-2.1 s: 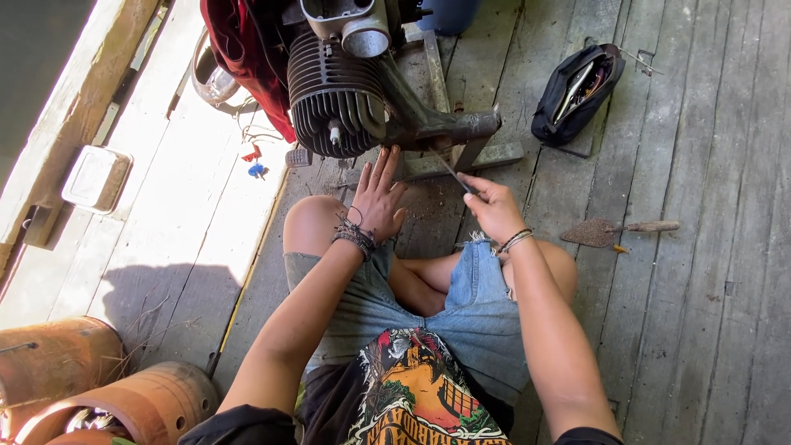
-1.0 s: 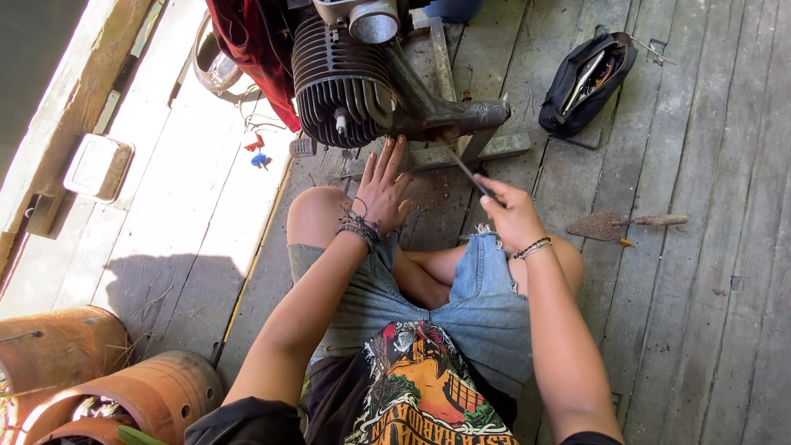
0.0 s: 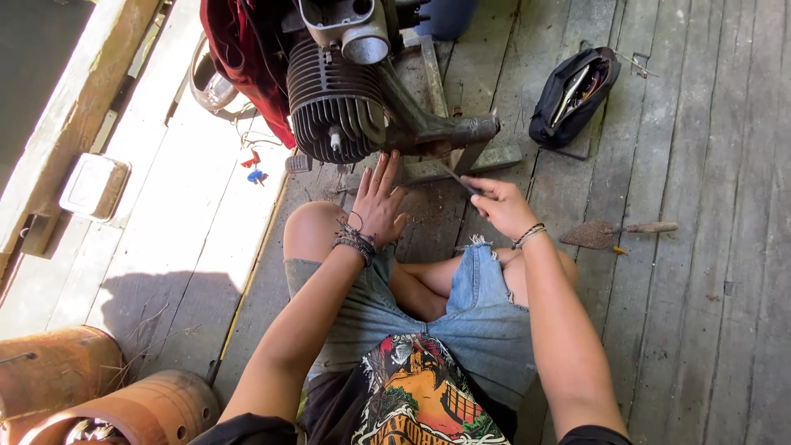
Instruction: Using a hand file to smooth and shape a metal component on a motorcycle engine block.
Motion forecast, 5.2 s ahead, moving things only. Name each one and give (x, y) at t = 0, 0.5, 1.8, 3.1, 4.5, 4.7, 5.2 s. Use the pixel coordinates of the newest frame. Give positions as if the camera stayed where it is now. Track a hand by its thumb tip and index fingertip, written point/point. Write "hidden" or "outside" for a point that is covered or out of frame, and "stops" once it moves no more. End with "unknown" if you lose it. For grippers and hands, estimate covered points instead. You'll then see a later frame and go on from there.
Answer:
thin metal hand file with dark handle: (460, 180) (466, 180) (451, 189) (457, 177) (443, 166) (439, 172) (439, 180)
right hand: (474, 199)/(465, 178) (481, 197)/(471, 176) (464, 208)/(456, 186) (467, 195)/(458, 174) (441, 176)/(435, 159) (432, 178)/(427, 162) (435, 185)/(430, 169)

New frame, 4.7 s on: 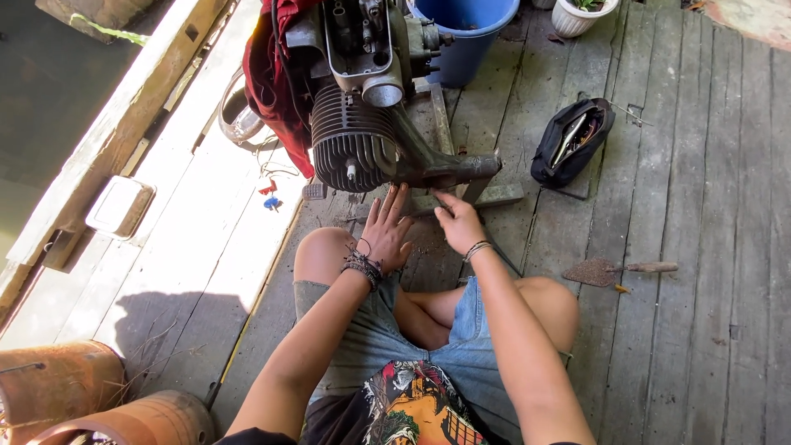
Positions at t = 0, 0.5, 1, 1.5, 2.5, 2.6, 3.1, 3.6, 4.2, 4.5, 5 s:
thin metal hand file with dark handle: (444, 204) (444, 211) (453, 212) (453, 220) (457, 221) (463, 221) (462, 220) (463, 210) (451, 225) (453, 232) (439, 206)
right hand: (437, 209)/(433, 194) (440, 215)/(436, 200) (453, 222)/(446, 205) (454, 229)/(447, 213) (470, 242)/(464, 225) (473, 243)/(468, 225) (474, 242)/(469, 224) (475, 224)/(468, 207) (463, 243)/(457, 226) (461, 254)/(455, 232) (440, 213)/(436, 199)

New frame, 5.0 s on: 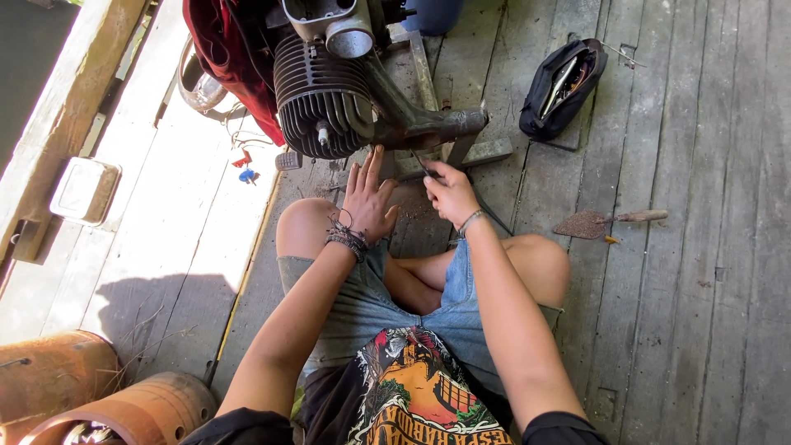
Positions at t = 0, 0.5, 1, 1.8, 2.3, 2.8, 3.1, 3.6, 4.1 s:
thin metal hand file with dark handle: (428, 171) (429, 161) (429, 179) (449, 187) (446, 169) (435, 166) (435, 167) (427, 169) (436, 187)
right hand: (429, 177)/(424, 163) (424, 168)/(421, 153) (427, 186)/(425, 171) (453, 198)/(447, 181) (443, 177)/(436, 160) (430, 170)/(424, 156) (445, 170)/(433, 156) (433, 172)/(424, 161) (438, 202)/(435, 183)

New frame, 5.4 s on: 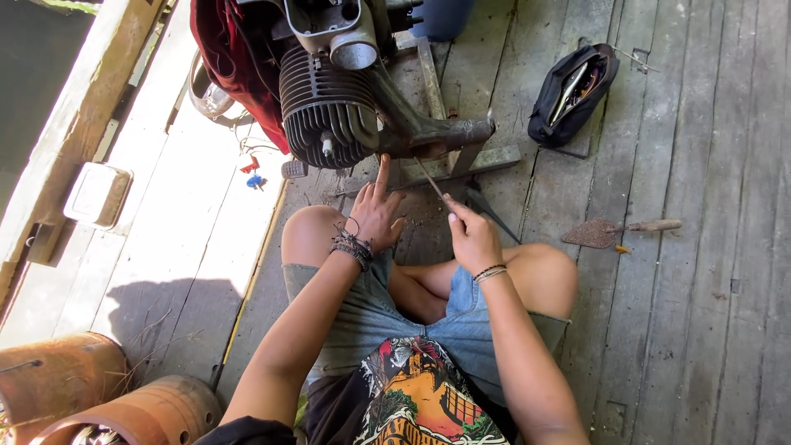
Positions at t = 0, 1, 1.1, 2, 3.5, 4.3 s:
thin metal hand file with dark handle: (439, 192) (441, 193) (444, 193) (459, 197) (456, 196) (454, 190)
right hand: (454, 218)/(445, 201) (456, 220)/(446, 200) (462, 221)/(452, 202) (477, 221)/(468, 204) (471, 214)/(461, 199) (470, 205)/(458, 190)

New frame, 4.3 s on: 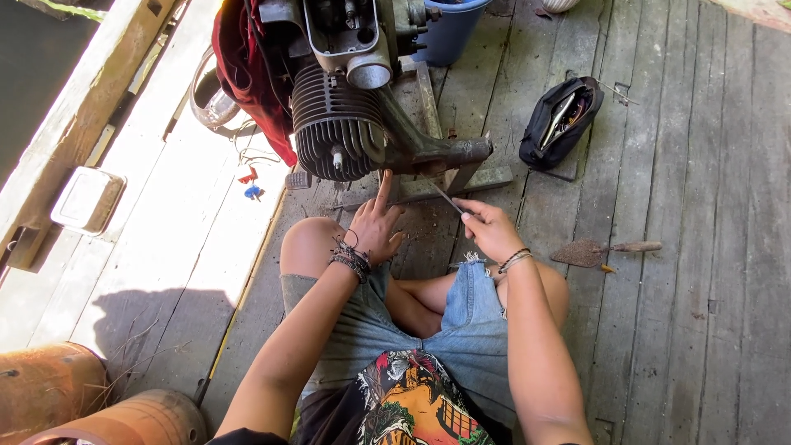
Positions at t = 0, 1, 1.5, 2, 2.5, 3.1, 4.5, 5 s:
thin metal hand file with dark handle: (452, 203) (462, 197) (464, 199) (463, 207) (464, 206) (445, 213) (438, 185) (437, 188)
right hand: (467, 217)/(456, 202) (482, 214)/(469, 200) (482, 214)/(471, 199) (482, 221)/(471, 206) (483, 224)/(472, 207) (454, 241)/(450, 221) (433, 188)/(426, 175) (436, 191)/(430, 181)

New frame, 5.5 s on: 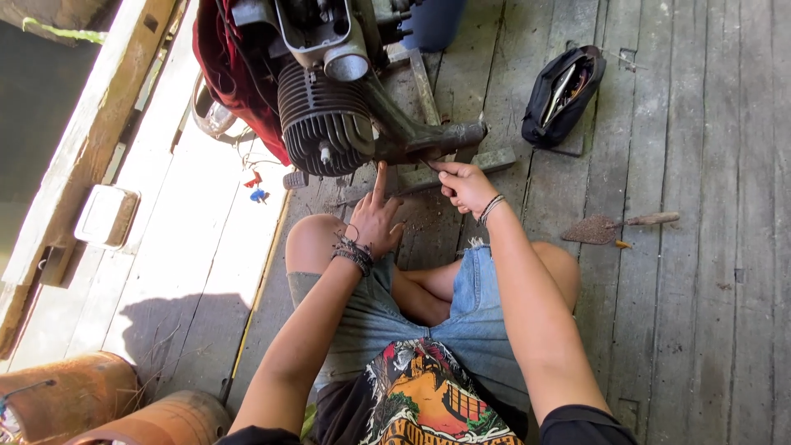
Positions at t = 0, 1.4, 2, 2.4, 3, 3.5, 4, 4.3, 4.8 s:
thin metal hand file with dark handle: (435, 169) (424, 170) (429, 169) (425, 180) (445, 202) (443, 192) (434, 187) (433, 171) (419, 174)
right hand: (443, 172)/(435, 163) (418, 173)/(412, 164) (425, 174)/(420, 162) (424, 186)/(419, 173) (457, 231)/(453, 214) (455, 213)/(449, 195) (439, 197)/(432, 184) (433, 182)/(429, 169) (423, 176)/(418, 168)

